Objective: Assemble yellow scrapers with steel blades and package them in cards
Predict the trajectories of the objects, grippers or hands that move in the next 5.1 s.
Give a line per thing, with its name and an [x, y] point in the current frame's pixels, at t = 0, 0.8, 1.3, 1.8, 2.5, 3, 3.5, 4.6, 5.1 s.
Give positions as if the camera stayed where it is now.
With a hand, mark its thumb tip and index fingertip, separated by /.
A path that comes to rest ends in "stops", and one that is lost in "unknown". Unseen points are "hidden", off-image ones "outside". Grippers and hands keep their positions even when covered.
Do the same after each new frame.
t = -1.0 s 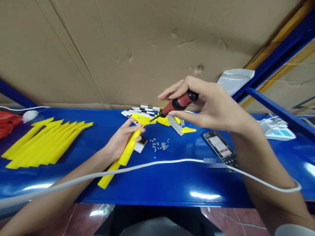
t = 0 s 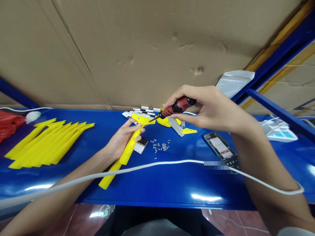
red and black screwdriver: [174, 108] [174, 109] [174, 111] [174, 112] [180, 112] [212, 98] [230, 91] [177, 113] [177, 114]
yellow scraper with steel blade: [133, 140] [133, 139] [133, 139] [133, 139] [136, 141] [136, 140] [137, 140] [139, 143] [139, 143]
left hand: [143, 126]/[141, 119] [143, 126]/[140, 119] [143, 125]/[139, 121] [143, 125]/[139, 121] [147, 128]/[145, 120] [146, 127]/[142, 122] [147, 129]/[144, 120] [150, 131]/[148, 125] [150, 131]/[147, 127]
right hand: [172, 117]/[168, 111] [170, 115]/[173, 109] [172, 120]/[172, 113] [172, 119]/[172, 115] [170, 119]/[181, 115] [195, 94]/[207, 99] [218, 91]/[221, 81] [171, 119]/[175, 114] [169, 121]/[178, 117]

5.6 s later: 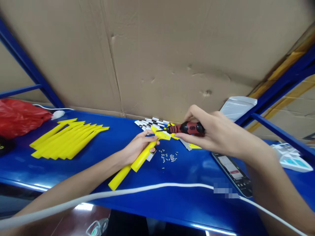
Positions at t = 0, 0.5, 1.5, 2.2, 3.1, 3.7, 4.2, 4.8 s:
red and black screwdriver: [182, 128] [171, 114] [176, 113] [175, 113] [175, 113] [175, 113] [175, 112] [173, 111]
right hand: [177, 134]/[187, 126] [157, 119]/[167, 112] [166, 119]/[170, 107] [172, 122]/[166, 108] [171, 122]/[170, 112] [170, 121]/[171, 108] [168, 126]/[169, 104] [167, 127]/[166, 100]

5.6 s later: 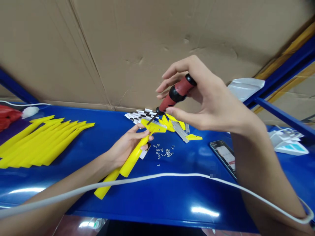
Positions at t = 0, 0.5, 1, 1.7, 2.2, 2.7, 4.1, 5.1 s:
red and black screwdriver: [172, 98] [170, 100] [173, 98] [175, 95] [175, 97] [180, 98] [230, 146] [212, 150]
yellow scraper with steel blade: [138, 149] [138, 147] [138, 146] [136, 142] [137, 145] [138, 147] [145, 155] [139, 159]
left hand: [151, 132]/[145, 128] [150, 130]/[145, 128] [149, 131]/[146, 126] [146, 127]/[143, 122] [149, 130]/[145, 123] [150, 132]/[147, 125] [165, 145]/[154, 132] [163, 148]/[149, 132]
right hand: [166, 119]/[162, 86] [165, 116]/[162, 89] [165, 114]/[165, 88] [168, 108]/[170, 87] [167, 109]/[170, 84] [165, 113]/[171, 87] [201, 155]/[239, 138] [196, 154]/[240, 146]

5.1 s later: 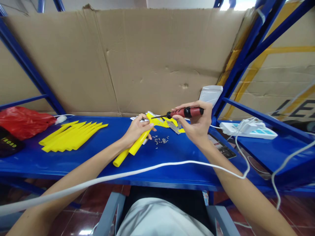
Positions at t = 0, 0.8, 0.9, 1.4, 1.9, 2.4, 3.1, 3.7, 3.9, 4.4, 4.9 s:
red and black screwdriver: [179, 113] [176, 114] [176, 114] [169, 114] [168, 114] [177, 112] [184, 109] [181, 111] [181, 111] [175, 113] [175, 113]
yellow scraper with steel blade: [142, 136] [141, 133] [141, 132] [140, 124] [144, 124] [148, 128] [150, 117] [146, 113] [146, 116] [147, 119] [149, 120]
left hand: [157, 125]/[149, 120] [155, 126]/[147, 117] [155, 125]/[147, 117] [148, 117]/[140, 110] [151, 119]/[148, 112] [156, 125]/[154, 121] [153, 119]/[152, 119] [145, 114]/[152, 116] [145, 112]/[155, 119] [144, 117]/[152, 123] [144, 119]/[154, 125]
right hand: [172, 118]/[189, 108] [169, 121]/[184, 110] [170, 120]/[185, 110] [166, 118]/[175, 114] [162, 119]/[166, 124] [168, 115]/[171, 121] [174, 110]/[174, 113] [173, 110]/[172, 114] [173, 111]/[172, 115] [167, 115]/[167, 115] [166, 116]/[169, 114]

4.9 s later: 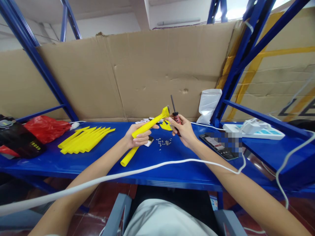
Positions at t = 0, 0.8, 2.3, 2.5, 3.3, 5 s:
red and black screwdriver: [176, 116] [178, 115] [202, 111] [205, 111] stops
yellow scraper with steel blade: [152, 123] [154, 129] [177, 114] [178, 114] [179, 114] [179, 121]
left hand: [148, 123]/[156, 128] [157, 128]/[162, 132] [158, 120]/[157, 119] unknown
right hand: [167, 119]/[170, 118] [169, 118]/[173, 120] [198, 105]/[196, 106] [200, 105]/[198, 106] [202, 105]/[200, 106] [199, 106]/[197, 107]

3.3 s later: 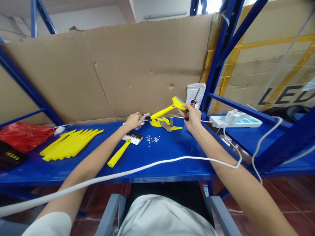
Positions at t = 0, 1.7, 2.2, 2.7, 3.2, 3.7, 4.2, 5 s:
red and black screwdriver: [192, 105] [190, 105] [194, 104] [197, 104] [200, 103] [199, 103] [197, 103] [190, 101]
yellow scraper with steel blade: [167, 110] [167, 117] [170, 115] [173, 112] [175, 110] [173, 110] [170, 112] [168, 117]
black and white packaging card: hidden [147, 121] [148, 120] [147, 119] [151, 113] [153, 116] [159, 121] [161, 128]

